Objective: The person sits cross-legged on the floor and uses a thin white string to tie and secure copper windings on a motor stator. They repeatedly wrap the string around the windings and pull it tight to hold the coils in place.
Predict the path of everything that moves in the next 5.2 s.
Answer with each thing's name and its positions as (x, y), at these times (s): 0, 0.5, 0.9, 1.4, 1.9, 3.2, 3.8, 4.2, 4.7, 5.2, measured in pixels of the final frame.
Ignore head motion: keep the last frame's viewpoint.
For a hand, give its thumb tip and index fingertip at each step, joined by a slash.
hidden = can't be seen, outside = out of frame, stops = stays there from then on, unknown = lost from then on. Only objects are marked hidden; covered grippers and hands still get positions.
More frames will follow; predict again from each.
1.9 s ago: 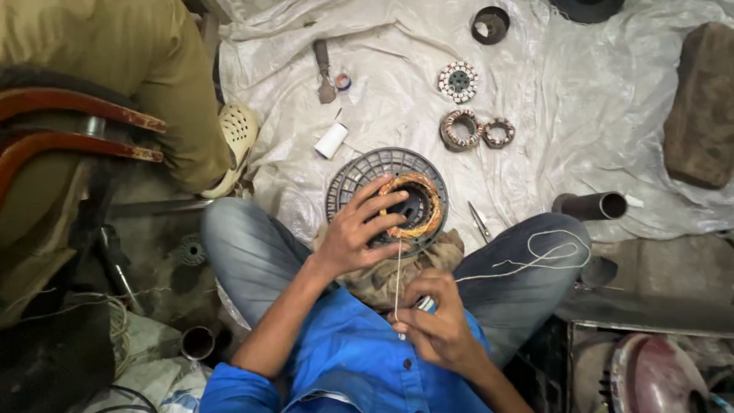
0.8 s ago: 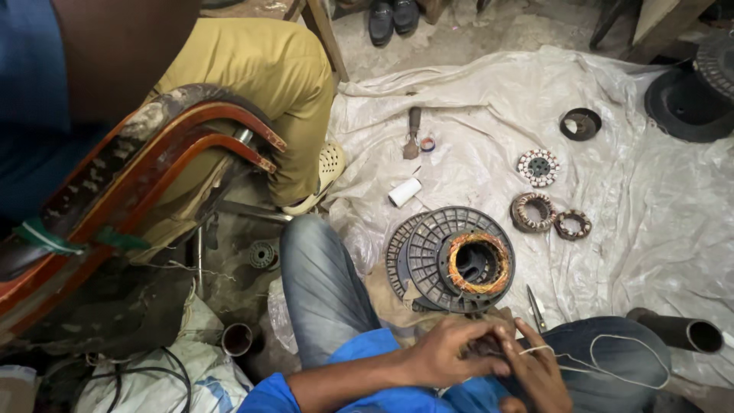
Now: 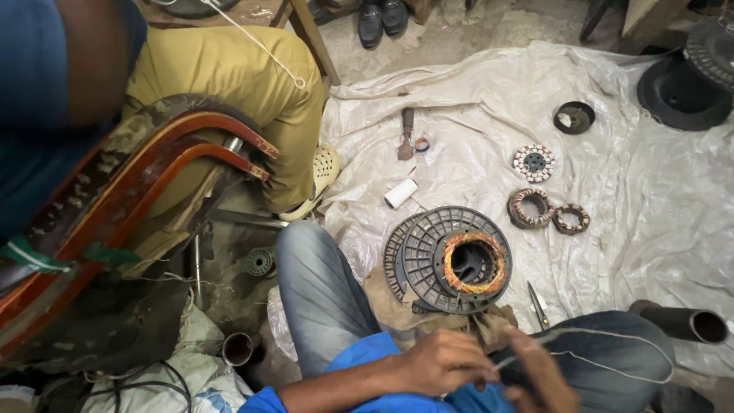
large motor stator with copper windings: (474, 264) (474, 264) (474, 264) (474, 264) (474, 264) (474, 264) (474, 264) (470, 259) (463, 271) (464, 281)
thin white string: (548, 337) (520, 349) (528, 361) (528, 342) (473, 359) (496, 361) (471, 345) (447, 325) (439, 320) (440, 325)
left hand: (488, 382)/(486, 376) (470, 383)/(481, 344) (464, 390)/(477, 386) (443, 367)/(450, 335) (484, 341)/(492, 354) (471, 362)/(473, 338) (462, 330)/(462, 325) (453, 301)/(446, 257) (447, 303)/(450, 274) (444, 301)/(451, 293)
right hand: (512, 383)/(525, 346) (541, 374)/(537, 330) (600, 352)/(587, 328) (588, 359)/(566, 340) (472, 385)/(468, 379) (528, 348)/(529, 344) (483, 350)/(490, 340) (518, 316)/(524, 313) (496, 298)/(502, 296) (484, 311)/(490, 309)

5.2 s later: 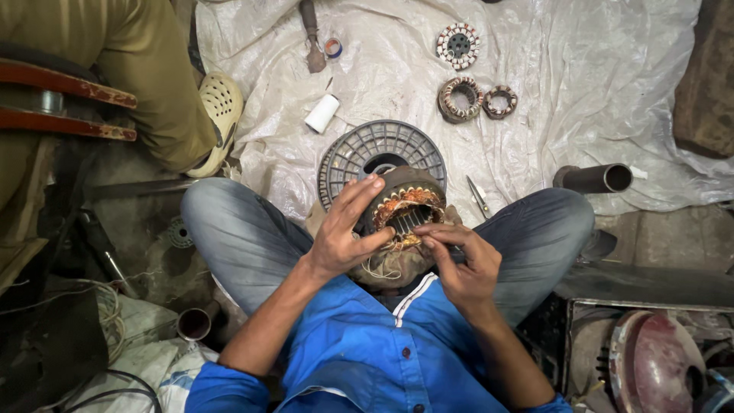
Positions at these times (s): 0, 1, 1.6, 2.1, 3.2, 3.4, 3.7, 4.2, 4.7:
large motor stator with copper windings: (405, 209) (405, 211) (394, 188) (403, 182) stops
thin white string: (387, 264) (384, 264) (381, 267) (395, 264) (385, 264) (383, 241) (399, 229) (404, 230) (444, 224)
left hand: (388, 236)/(392, 229) (388, 238)/(393, 232) (399, 234)/(383, 191) (398, 252)/(398, 243) (424, 318)/(424, 311) (405, 273)/(421, 266) (394, 258)/(412, 260) (403, 265)/(418, 264) (415, 275)/(427, 269)
right hand: (429, 237)/(434, 235) (423, 236)/(431, 234) (406, 212)/(404, 205) (433, 207)/(444, 186) (429, 268)/(429, 261) (527, 255)/(533, 254) (652, 223)/(656, 220) (436, 233)/(442, 226) (515, 218)/(543, 199)

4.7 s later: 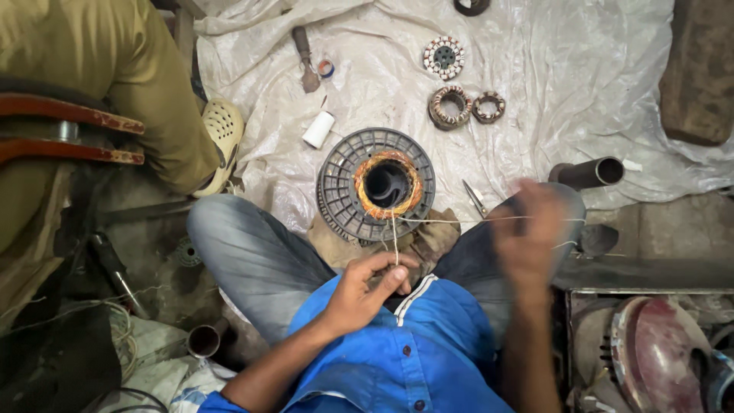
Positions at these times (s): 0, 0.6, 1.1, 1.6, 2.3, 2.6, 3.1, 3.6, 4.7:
thin white string: (430, 221) (427, 216) (471, 221) (465, 218) (491, 215) (491, 216) (487, 218) (461, 221) (464, 255)
left hand: (402, 270)/(415, 265) (394, 262)/(405, 255) (395, 229)/(396, 216) (386, 219)/(383, 202) (385, 223)/(387, 206) (390, 222)/(388, 203) (389, 218)/(386, 199) (389, 221)/(388, 202) (380, 230)/(386, 210)
right hand: (500, 212)/(524, 192) (519, 214)/(521, 221) (394, 260)/(394, 249) (401, 247)/(408, 243) (389, 189)/(394, 183) (387, 189)/(392, 176) (425, 253)/(433, 246) (492, 230)/(517, 207) (379, 282)/(387, 284)

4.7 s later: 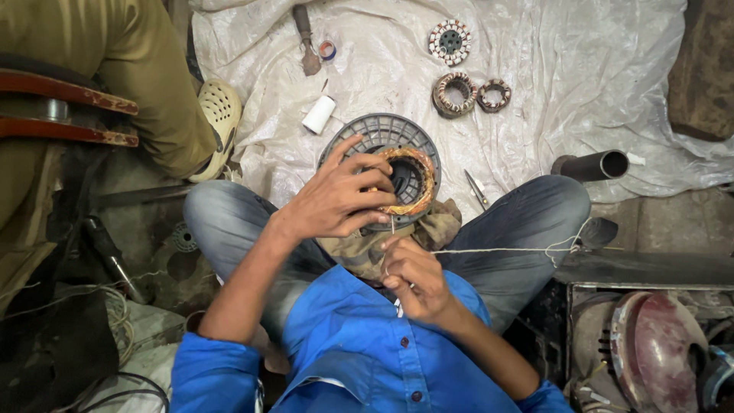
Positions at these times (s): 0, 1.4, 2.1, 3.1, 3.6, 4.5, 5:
thin white string: (470, 250) (470, 254) (509, 244) (444, 262) (491, 244) (485, 240) (443, 264)
left hand: (384, 224)/(390, 203) (404, 228)/(391, 205) (402, 223)/(390, 207) (399, 297)/(393, 286) (400, 288)/(395, 255) (381, 279)/(381, 251) (416, 296)/(418, 287)
right hand: (383, 277)/(390, 279) (389, 321)/(400, 317) (423, 231)/(417, 237) (466, 257)/(465, 248) (622, 237)/(616, 213) (594, 233)/(578, 215) (479, 251)/(464, 232)

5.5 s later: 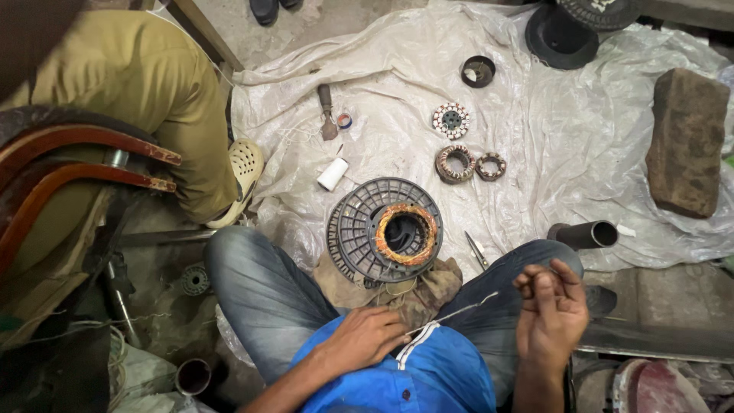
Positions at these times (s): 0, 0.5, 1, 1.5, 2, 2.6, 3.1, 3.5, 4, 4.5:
large motor stator with copper windings: (406, 235) (406, 235) (406, 235) (406, 235) (406, 235) (406, 235) (403, 237) (398, 250) stops
thin white string: (453, 313) (413, 308) (408, 300) (409, 298) (409, 293) (408, 290) (408, 279) (401, 283) (399, 279) (397, 278)
left hand: (407, 344)/(405, 332) (413, 338)/(415, 316) (413, 329)/(405, 320) (401, 312)/(391, 309) (385, 292)/(388, 305) (392, 287)/(383, 274) (384, 277)/(385, 232) (369, 266)/(375, 257) (377, 266)/(377, 260) (376, 266)/(377, 260)
right hand: (545, 278)/(556, 260) (426, 332)/(419, 330) (423, 329)/(418, 319) (434, 318)/(437, 307) (438, 312)/(440, 299) (458, 299)/(463, 293) (447, 262)/(451, 257) (426, 277)/(431, 274) (419, 275)/(426, 272) (415, 265)/(422, 261)

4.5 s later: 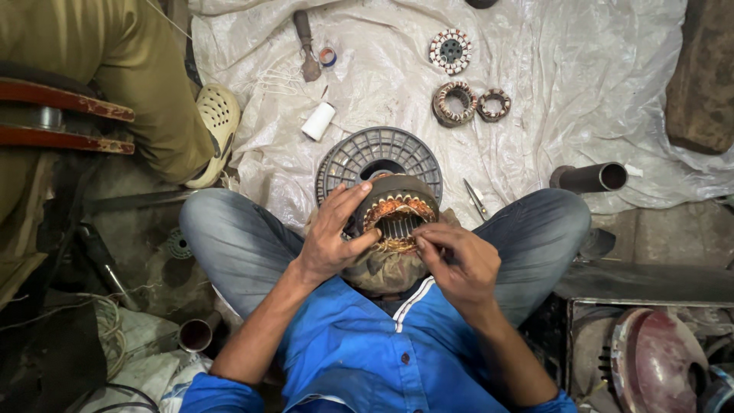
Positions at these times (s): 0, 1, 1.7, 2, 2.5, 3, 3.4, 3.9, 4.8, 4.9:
large motor stator with copper windings: (398, 215) (401, 215) (402, 217) (401, 217) (399, 207) (390, 191) (403, 189) stops
thin white string: (399, 251) (401, 253) (401, 255) (400, 255) (391, 246) (391, 220) (431, 225) (414, 272) (398, 256) (402, 258)
left hand: (375, 235)/(376, 231) (375, 236)/(380, 232) (376, 237)/(382, 235) (374, 236)/(381, 235) (382, 236)/(380, 220) (390, 249)/(398, 238) (403, 267)/(405, 248) (432, 326)/(444, 320) (403, 299)/(423, 303) (404, 304)/(423, 312)
right hand: (419, 235)/(427, 232) (421, 243)/(433, 241) (422, 239)/(433, 240) (417, 241)/(429, 241) (405, 232)/(407, 224) (399, 218)/(395, 205) (429, 251)/(432, 236) (454, 298)/(452, 283) (530, 245)/(562, 231) (442, 255)/(469, 226)

